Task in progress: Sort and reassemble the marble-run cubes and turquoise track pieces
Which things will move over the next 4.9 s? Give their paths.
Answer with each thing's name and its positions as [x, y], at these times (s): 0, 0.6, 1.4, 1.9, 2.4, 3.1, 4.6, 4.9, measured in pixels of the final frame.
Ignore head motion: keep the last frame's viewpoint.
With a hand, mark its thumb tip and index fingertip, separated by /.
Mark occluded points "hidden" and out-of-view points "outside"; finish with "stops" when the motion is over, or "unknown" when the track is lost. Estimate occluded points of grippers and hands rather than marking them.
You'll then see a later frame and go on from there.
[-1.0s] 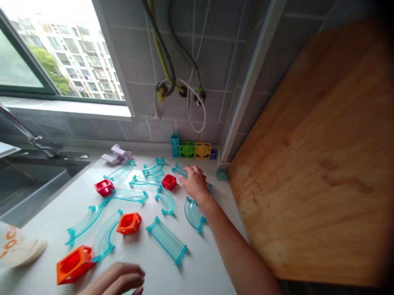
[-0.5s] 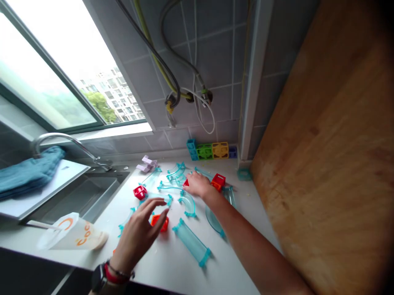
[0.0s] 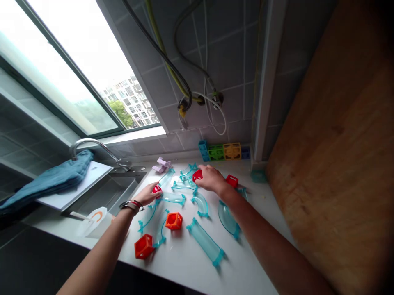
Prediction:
red cube: [198, 175] [193, 161] [188, 158] [195, 170] [193, 169] [181, 187] [179, 197] [179, 198]
red cube: [157, 190] [154, 186] [166, 209] [170, 205] [176, 206] [174, 208] [164, 207] [164, 211]
left hand: [163, 189]/[161, 183] [160, 186]/[158, 179] [160, 208]/[164, 200] [161, 202]/[165, 199] [170, 209]/[167, 198] [170, 208]/[169, 199] [159, 214]/[166, 205] [163, 213]/[169, 203]
right hand: [197, 182]/[198, 169] [188, 166]/[194, 155] [189, 161]/[192, 151] [197, 161]/[190, 167] [196, 164]/[190, 161] [184, 199]/[173, 186] [177, 215]/[168, 194] [176, 217]/[168, 197]

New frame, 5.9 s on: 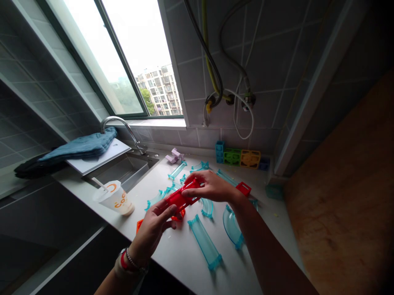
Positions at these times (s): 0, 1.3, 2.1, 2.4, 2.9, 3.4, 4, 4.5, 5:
red cube: [191, 192] [186, 200] [220, 157] [214, 159] [213, 160] [212, 158] [209, 161] [207, 160] [212, 158]
red cube: [175, 202] [174, 209] [206, 152] [200, 155] [198, 156] [196, 155] [193, 158] [191, 158] [194, 155]
red cube: [244, 188] [244, 188] [244, 188] [244, 188] [244, 188] [254, 188] [252, 182] [245, 172] [209, 170]
left hand: [178, 205]/[179, 195] [179, 215]/[176, 199] [237, 179]/[237, 174] unknown
right hand: [183, 196]/[184, 188] [180, 208]/[178, 197] [217, 149]/[217, 149] [210, 152]/[210, 152] [205, 153]/[207, 151] [206, 151]/[206, 150] [204, 153]/[204, 153] [202, 154]/[202, 154] [206, 151]/[206, 150]

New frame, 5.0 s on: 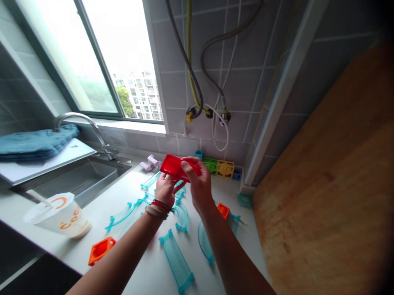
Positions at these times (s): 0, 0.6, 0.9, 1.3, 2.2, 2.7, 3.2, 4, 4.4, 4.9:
red cube: [190, 170] [175, 183] [173, 185] [162, 191] [173, 190] [175, 191] [167, 189] [153, 198] [150, 201] [150, 202]
red cube: [172, 166] [160, 180] [161, 184] [152, 193] [162, 188] [163, 192] [157, 191] [139, 203] [137, 206] [138, 202]
red cube: [186, 181] [104, 178] [100, 182] [104, 182] [129, 185] [129, 186] [135, 190] [116, 205] [113, 208] [116, 200]
left hand: [171, 166]/[175, 168] [86, 172]/[119, 169] [87, 173]/[113, 175] [100, 185]/[113, 185] [137, 195]/[139, 191] [137, 194]/[139, 189] [137, 195]/[138, 183] [136, 218]/[133, 196] [134, 222]/[130, 198] [134, 207]/[140, 187]
right hand: [184, 163]/[184, 161] [169, 177]/[171, 173] [169, 179]/[170, 175] [157, 195]/[162, 182] [168, 184]/[173, 176] [168, 184]/[173, 180] [166, 186]/[171, 179] [148, 217]/[147, 192] [146, 221]/[143, 193] [147, 216]/[136, 199]

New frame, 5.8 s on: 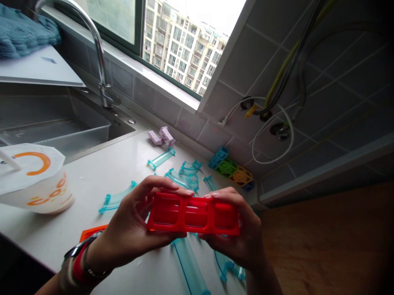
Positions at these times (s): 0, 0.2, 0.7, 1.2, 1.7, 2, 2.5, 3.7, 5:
red cube: [224, 217] [226, 213] [223, 218] [215, 201] [209, 188] [202, 177] [225, 136] [213, 130] [219, 143]
red cube: [196, 215] [198, 209] [197, 212] [195, 199] [190, 189] [187, 182] [216, 148] [205, 139] [213, 150]
red cube: [167, 212] [170, 205] [169, 206] [171, 195] [174, 189] [176, 187] [209, 157] [199, 147] [208, 156]
left hand: [184, 233]/[177, 190] [186, 228]/[179, 177] [188, 231]/[184, 194] [186, 215]/[178, 177] [175, 181]/[180, 177] [167, 175]/[181, 175] [170, 182]/[181, 183] [180, 195]/[185, 193] [186, 200]/[192, 201]
right hand: [200, 235]/[213, 198] [201, 232]/[218, 194] [200, 234]/[213, 199] [196, 212]/[213, 179] [207, 200]/[223, 176] [207, 179]/[215, 162] [224, 136]/[227, 129] [219, 136]/[213, 125] [216, 142]/[217, 139]

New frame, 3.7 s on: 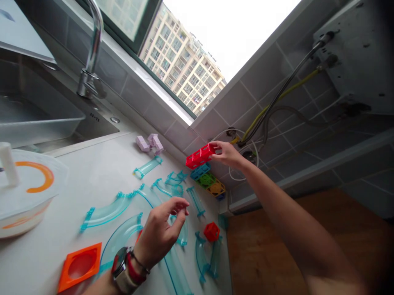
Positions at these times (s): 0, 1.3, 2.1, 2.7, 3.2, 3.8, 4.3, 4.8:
red cube: [209, 152] [206, 159] [201, 162] stops
red cube: [199, 157] [199, 164] [195, 167] stops
red cube: [191, 162] [193, 168] [189, 172] stops
left hand: [184, 210]/[189, 208] [190, 214]/[194, 214] [190, 214]/[194, 214] [190, 212]/[193, 206] [192, 213]/[195, 211] [195, 221]/[198, 222] [196, 223]/[198, 225] [200, 235]/[202, 234]
right hand: [211, 157]/[207, 146] [202, 158]/[203, 155] [199, 162]/[199, 158] [199, 162]/[200, 158] [199, 163]/[201, 159] [203, 172]/[203, 166] [213, 184]/[210, 175] unknown

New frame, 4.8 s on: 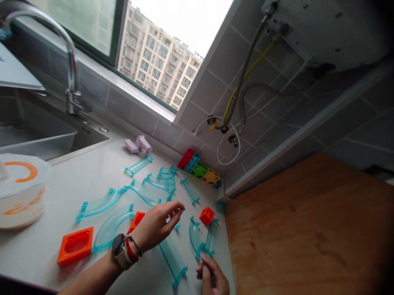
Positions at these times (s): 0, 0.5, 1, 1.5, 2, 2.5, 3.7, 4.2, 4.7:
orange cube: [76, 246] [76, 246] [76, 246] [76, 246] [76, 246] [78, 247] [84, 226] [145, 186] [136, 184]
orange cube: [137, 221] [137, 221] [137, 221] [137, 221] [137, 221] [137, 221] [137, 221] [137, 221] [144, 227]
left hand: [182, 213]/[185, 213] [208, 165]/[199, 151] [200, 151]/[196, 146] [205, 148]/[198, 142] [158, 264]/[162, 266] [101, 260]/[98, 218] [67, 214]/[92, 214] [139, 177]/[146, 177] [149, 182]/[133, 170]

